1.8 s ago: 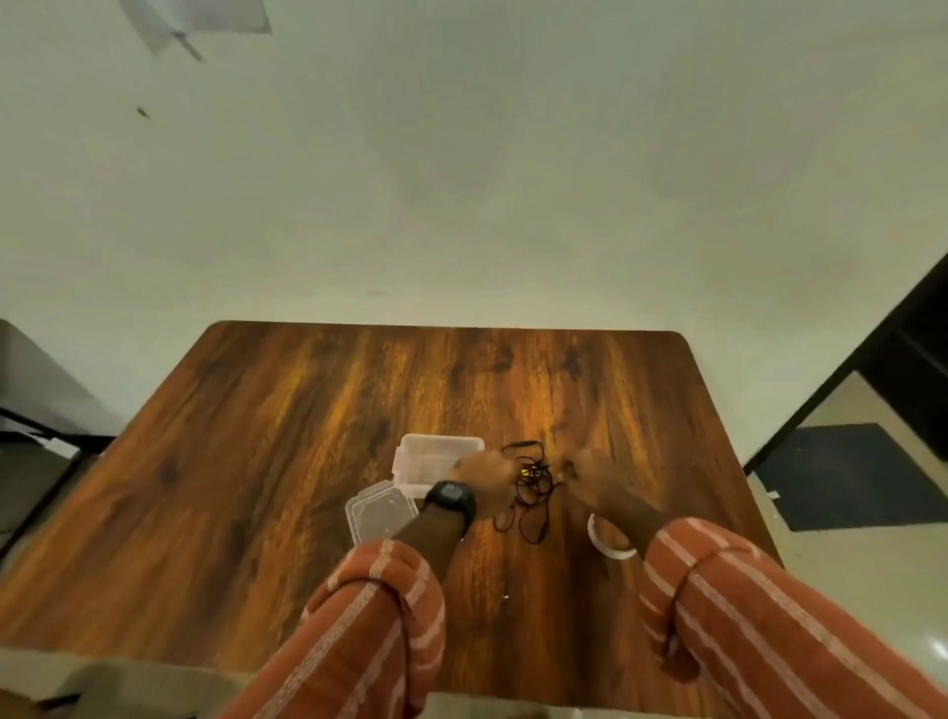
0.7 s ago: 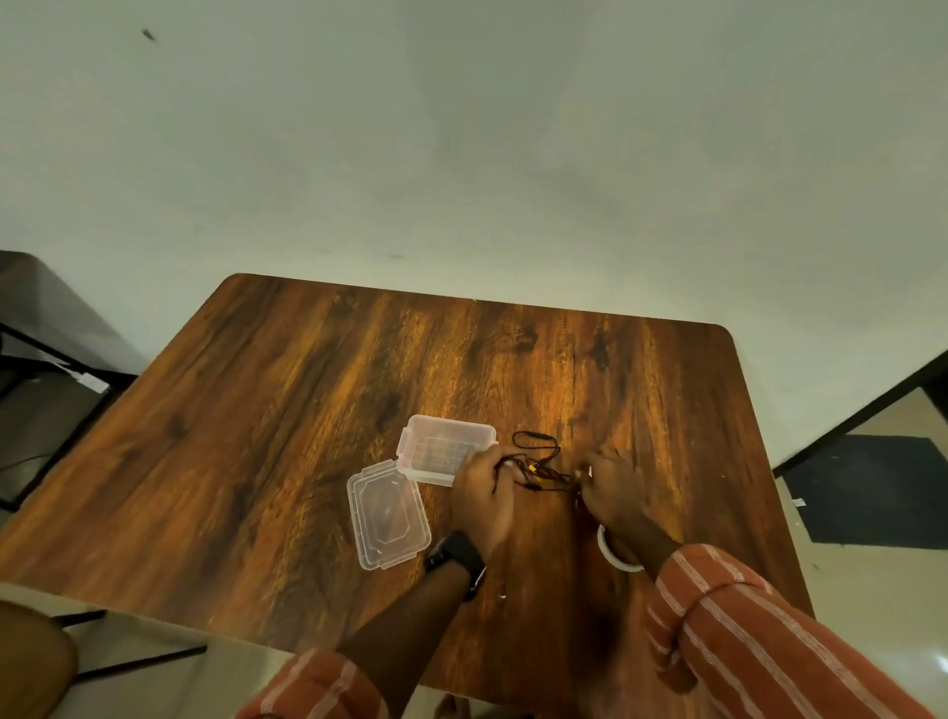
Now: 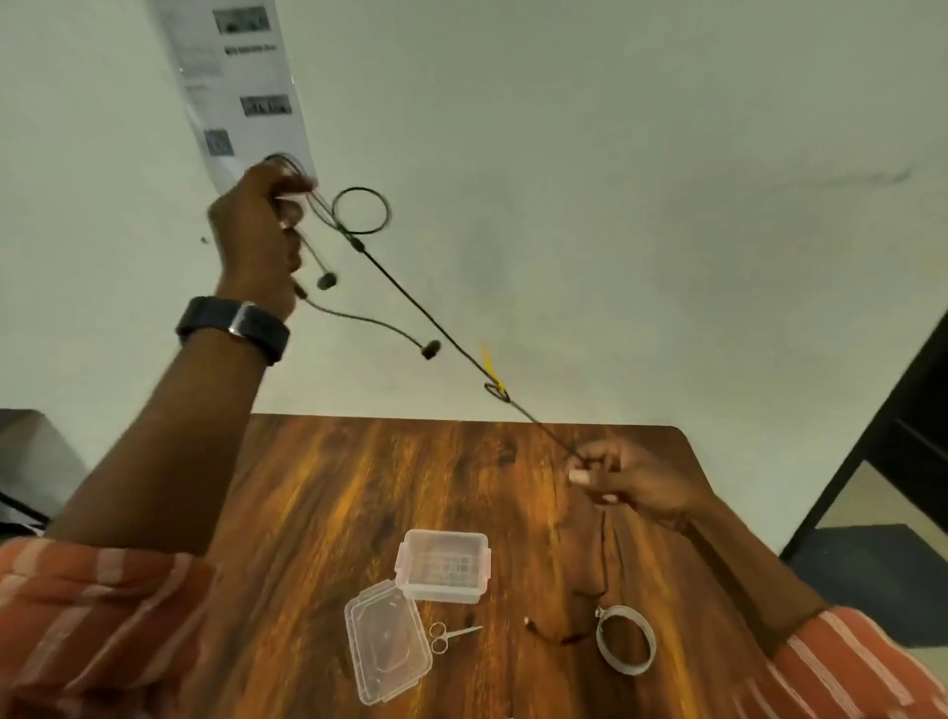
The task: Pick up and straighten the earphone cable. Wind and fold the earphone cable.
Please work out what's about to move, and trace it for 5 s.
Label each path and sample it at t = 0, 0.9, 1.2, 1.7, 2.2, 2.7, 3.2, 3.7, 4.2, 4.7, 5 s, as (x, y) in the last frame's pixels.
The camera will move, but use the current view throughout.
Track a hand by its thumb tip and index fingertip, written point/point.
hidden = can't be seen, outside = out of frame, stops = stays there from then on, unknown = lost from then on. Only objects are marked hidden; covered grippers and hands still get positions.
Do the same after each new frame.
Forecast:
black earphones with yellow tag: (430, 319) (488, 274) (415, 144) outside (494, 67) (526, 184) (529, 242) (509, 396) (390, 344) (483, 270) (463, 278)
left hand: (281, 175)/(310, 187) (490, 228)/(499, 230) (393, 135)/(413, 124) outside (456, 36)/(495, 39) (402, 245)/(406, 259) (268, 350)/(259, 380) (264, 344)/(268, 370) (336, 170)/(336, 141) (440, 211)/(509, 221) (437, 192)/(436, 151)
right hand: (568, 478)/(562, 484) (527, 124)/(518, 141) (613, 155)/(605, 159) (669, 341)/(653, 348) (591, 222)/(603, 175) (637, 126)/(660, 144) (691, 166)/(699, 183) (628, 278)/(641, 280) (410, 394)/(387, 395) (500, 256)/(486, 272) (508, 329)/(487, 336)

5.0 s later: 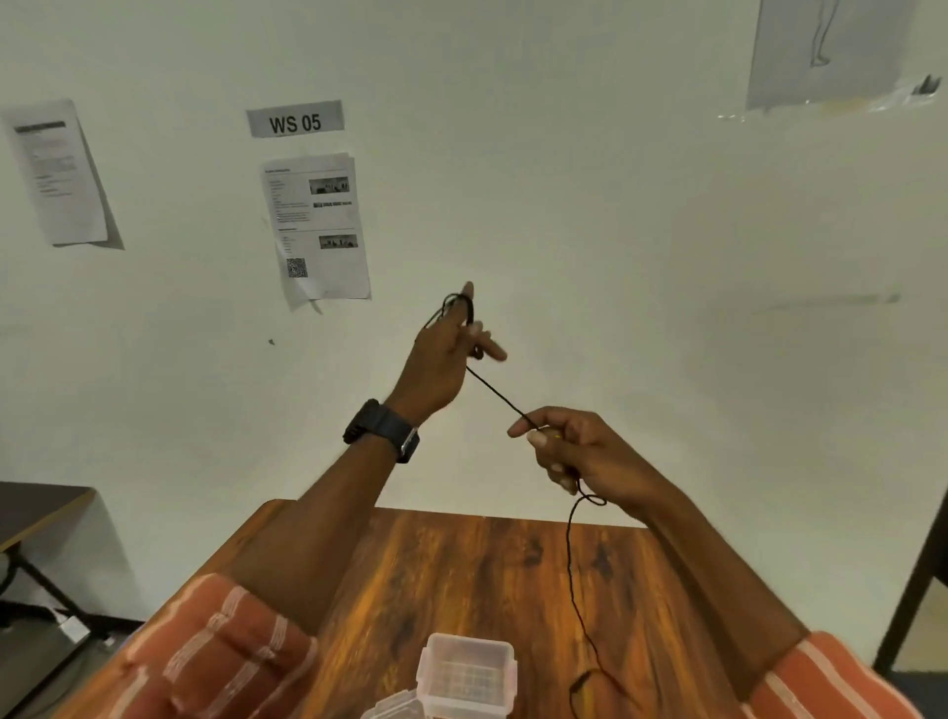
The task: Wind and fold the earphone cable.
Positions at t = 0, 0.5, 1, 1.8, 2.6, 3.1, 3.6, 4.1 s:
black earphones with yellow tag: (492, 388) (523, 363) (516, 403) (505, 441) (500, 452) (490, 422) (529, 511) (507, 498)
left hand: (473, 322)/(473, 291) (471, 309)/(521, 311) (485, 404)/(502, 401) (495, 412)/(525, 436) (507, 440)/(513, 442) (465, 380)/(495, 372) (507, 457)/(551, 491) (500, 458)/(497, 486)
right hand: (529, 433)/(512, 438) (525, 435)/(504, 434) (603, 330)/(589, 358) (595, 376)/(582, 393) (556, 434)/(548, 459) (518, 500)/(500, 504) (534, 456)/(530, 466) (514, 472)/(492, 489)

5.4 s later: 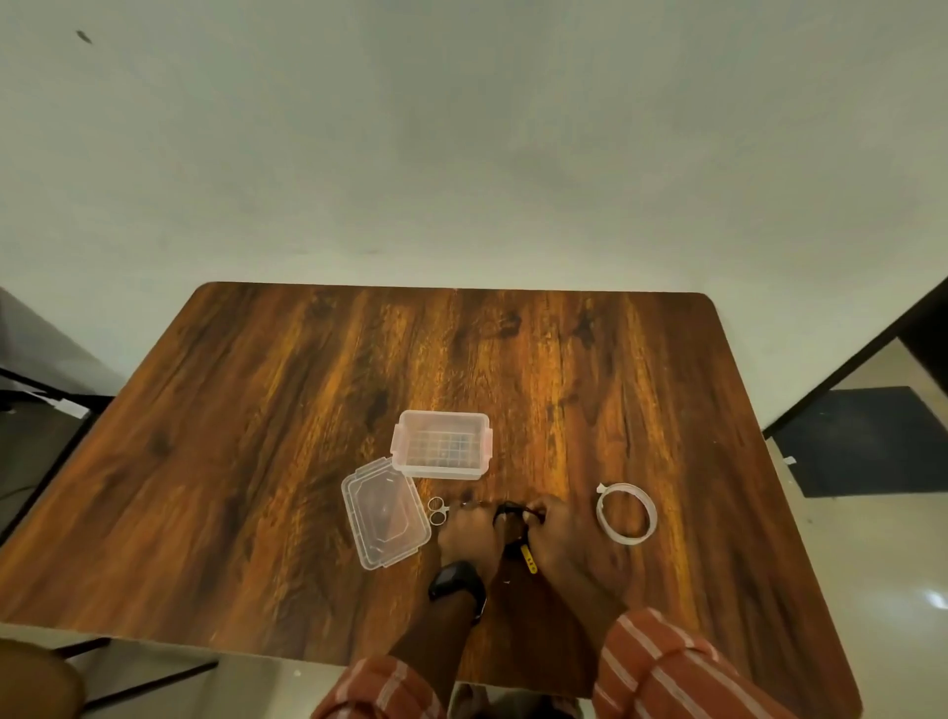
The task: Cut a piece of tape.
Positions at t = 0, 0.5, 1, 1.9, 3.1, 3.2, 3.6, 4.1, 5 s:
white tape roll: (627, 513) (626, 509) (544, 463) (468, 466) (321, 491) (343, 477) (408, 442) (451, 452) (458, 474)
small metal scissors: (441, 510) (441, 510) (441, 510) (441, 510) hidden hidden (508, 486) (560, 515) (523, 386)
left hand: (502, 511)/(496, 522) (508, 510)/(489, 498) (529, 450)/(525, 429) (400, 421)/(411, 425) (302, 445)/(307, 449) (317, 434)/(322, 437) (376, 387)/(381, 396) (428, 378)/(428, 388) (466, 365)/(460, 371)
right hand: (530, 514)/(521, 515) (604, 533)/(615, 504) (547, 486)/(540, 467) (508, 444)/(488, 449) (428, 501)/(417, 477) (442, 476)/(433, 465) (523, 475)/(517, 479) (564, 493)/(544, 497) (550, 419)/(543, 382)

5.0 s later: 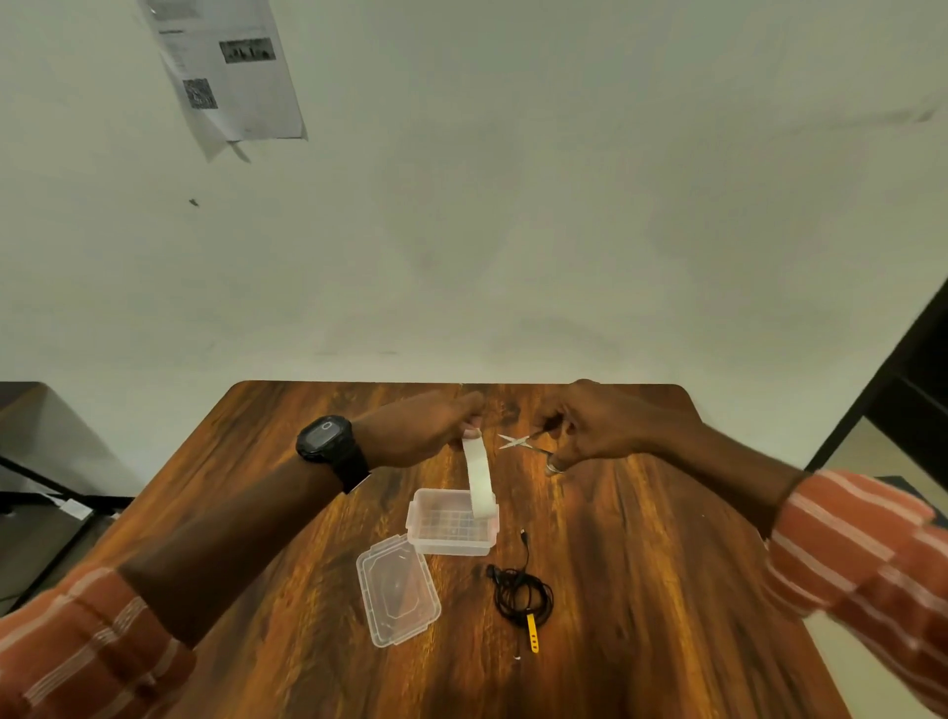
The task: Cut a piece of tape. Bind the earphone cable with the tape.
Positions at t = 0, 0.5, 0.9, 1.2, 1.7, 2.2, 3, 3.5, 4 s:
white tape roll: (481, 486) (469, 485) (469, 456) (480, 444) (492, 477) (494, 494) (600, 571) (620, 540) (620, 540)
small metal scissors: (524, 443) (496, 455) (502, 437) (521, 438) (517, 436) (522, 449) (592, 546) (591, 573) (589, 601)
short piece of white tape: hidden hidden hidden hidden hidden hidden (503, 446) (516, 483) (543, 532)
left hand: (480, 426)/(476, 431) (470, 423)/(469, 423) (458, 397)/(458, 400) (449, 396)/(456, 403) (471, 425)/(474, 433) (480, 430)/(485, 436) (480, 435)/(486, 434) (498, 470)/(500, 469) (531, 515)/(530, 516)
right hand: (546, 468)/(539, 442) (516, 472)/(509, 448) (510, 460)/(504, 447) (501, 444)/(511, 433) (498, 464)/(510, 437) (502, 464)/(501, 460) (605, 564)/(603, 559) unknown

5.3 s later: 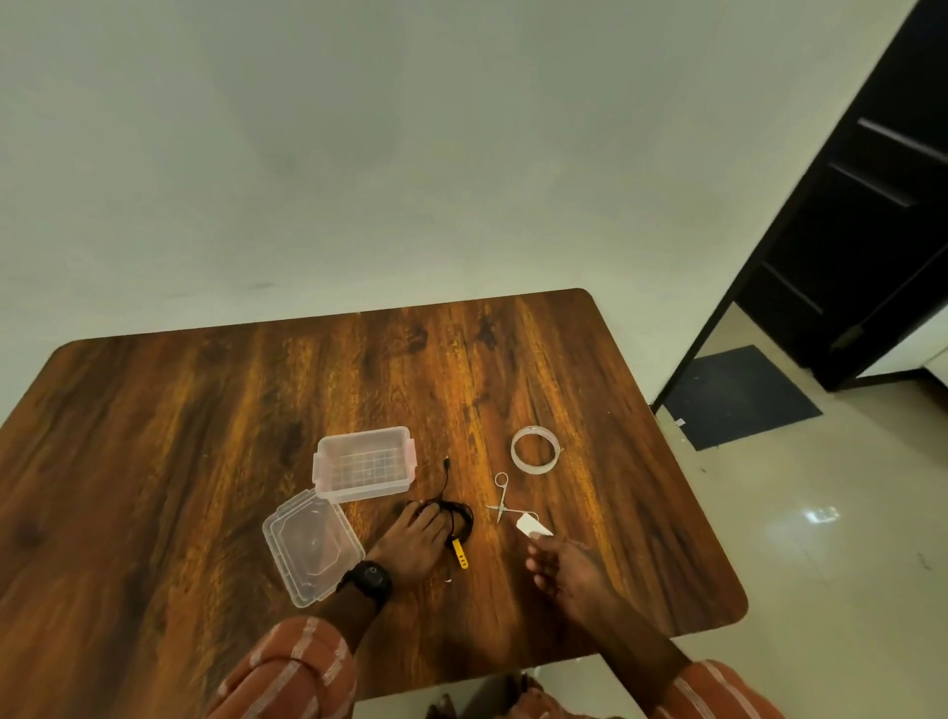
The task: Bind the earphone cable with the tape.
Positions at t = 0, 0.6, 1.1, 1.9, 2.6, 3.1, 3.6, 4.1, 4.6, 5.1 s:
black earphones with yellow tag: (450, 520) (465, 501) (462, 493) (470, 496) (451, 489) (464, 482) (458, 483) (447, 490) (433, 493) (391, 468)
short piece of white tape: (533, 526) (491, 531) (470, 500) (460, 474) (460, 469) (468, 466) (452, 467) (436, 447) (413, 461) (379, 439)
left hand: (433, 567)/(430, 553) (457, 489)/(463, 490) (456, 466)/(470, 485) (455, 463)/(464, 460) (442, 476)/(450, 470) (446, 473)/(455, 459) (452, 466)/(453, 461) (436, 455)/(443, 459) (397, 457)/(416, 453) (373, 433)/(380, 460)
right hand: (530, 542)/(530, 545) (490, 547)/(486, 545) (468, 519)/(466, 516) (452, 486)/(452, 488) (451, 483)/(451, 486) (463, 481)/(459, 474) (469, 459)/(473, 472) (448, 469)/(451, 451) (424, 470)/(429, 461) (385, 438)/(385, 425)

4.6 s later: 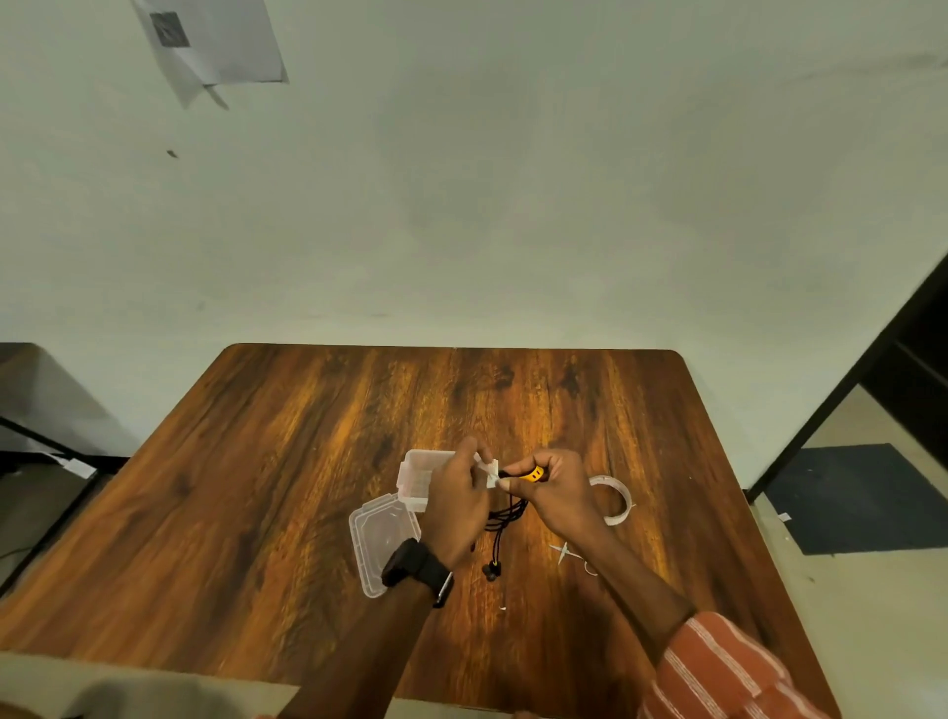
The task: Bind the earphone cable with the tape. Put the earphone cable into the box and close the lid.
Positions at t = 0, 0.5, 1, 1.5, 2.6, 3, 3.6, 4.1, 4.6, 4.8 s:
black earphones with yellow tag: (504, 506) (471, 476) (436, 450) (453, 484) (477, 500) stops
short piece of white tape: (490, 473) (464, 449) (433, 431) (443, 470) (472, 488) stops
clear plastic box: (425, 477) (425, 477) (425, 477) (449, 476) (483, 497) stops
clear plastic lid: (382, 540) (382, 540) (382, 540) (382, 540) (387, 531) (407, 455) (490, 489) stops
left hand: (476, 467)/(493, 467) (460, 442)/(462, 467) (424, 440)/(427, 435) (423, 471)/(434, 471) (411, 616)/(407, 597) (390, 468)/(381, 464) (452, 485)/(447, 480) (447, 493)/(442, 504) (445, 493)/(444, 509) (436, 500)/(443, 500)
right hand: (498, 484)/(504, 476) (468, 450)/(470, 438) (444, 440)/(443, 430) (476, 473)/(470, 459) (518, 504)/(526, 497) (512, 497)/(518, 480) (521, 514)/(527, 521) (512, 516)/(526, 515) (528, 494)/(537, 496) (594, 515)/(603, 496)

